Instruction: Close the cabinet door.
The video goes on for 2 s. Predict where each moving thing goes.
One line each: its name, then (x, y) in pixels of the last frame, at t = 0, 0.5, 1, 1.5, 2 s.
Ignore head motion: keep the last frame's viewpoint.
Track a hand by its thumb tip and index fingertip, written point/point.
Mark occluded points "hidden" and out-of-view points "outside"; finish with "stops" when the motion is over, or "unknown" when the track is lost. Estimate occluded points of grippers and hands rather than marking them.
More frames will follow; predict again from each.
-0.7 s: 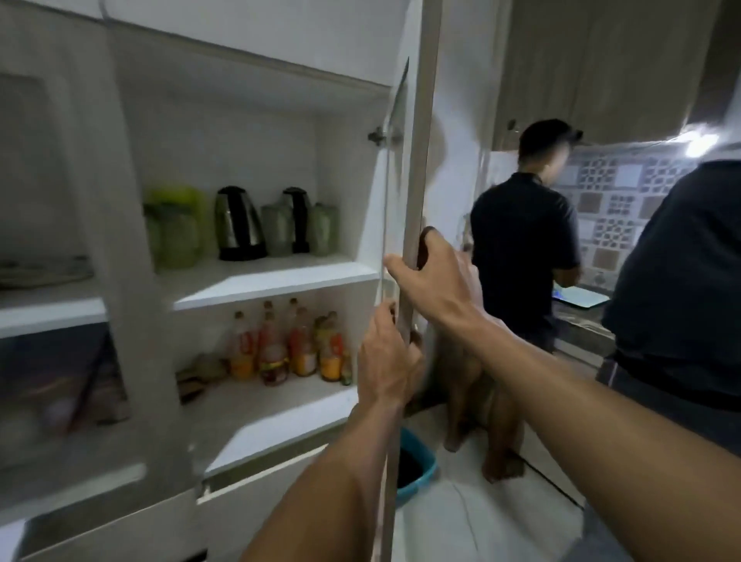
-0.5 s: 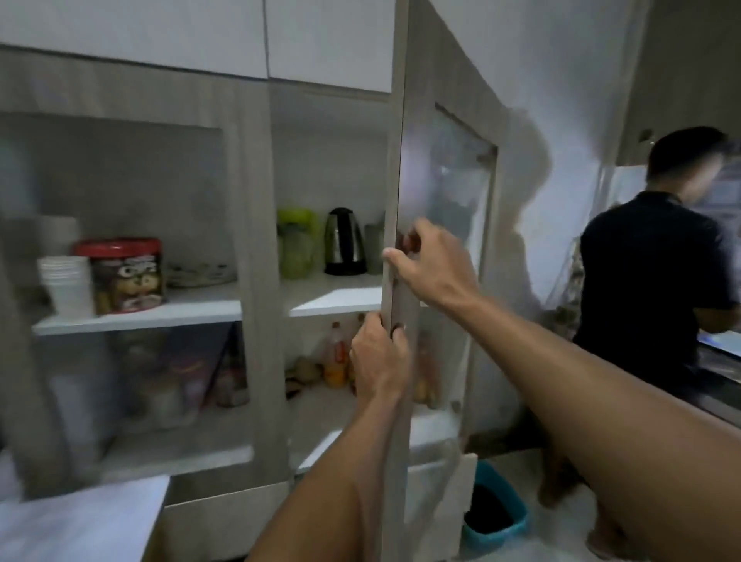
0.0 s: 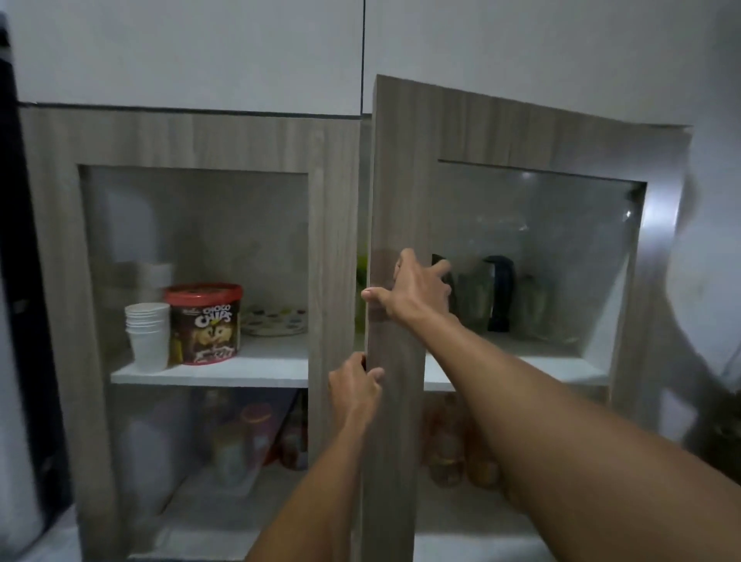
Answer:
wood-framed glass cabinet door: (521, 353) (495, 350) (487, 344) (490, 352) (499, 349)
left hand: (379, 366)/(368, 362) (370, 334)/(319, 293) (377, 324)/(326, 277) (363, 334)/(334, 286) (367, 349)/(343, 297)
right hand: (365, 289)/(397, 271) (375, 274)/(396, 247) (370, 269)/(389, 203) (370, 289)/(384, 245) (374, 299)/(381, 251)

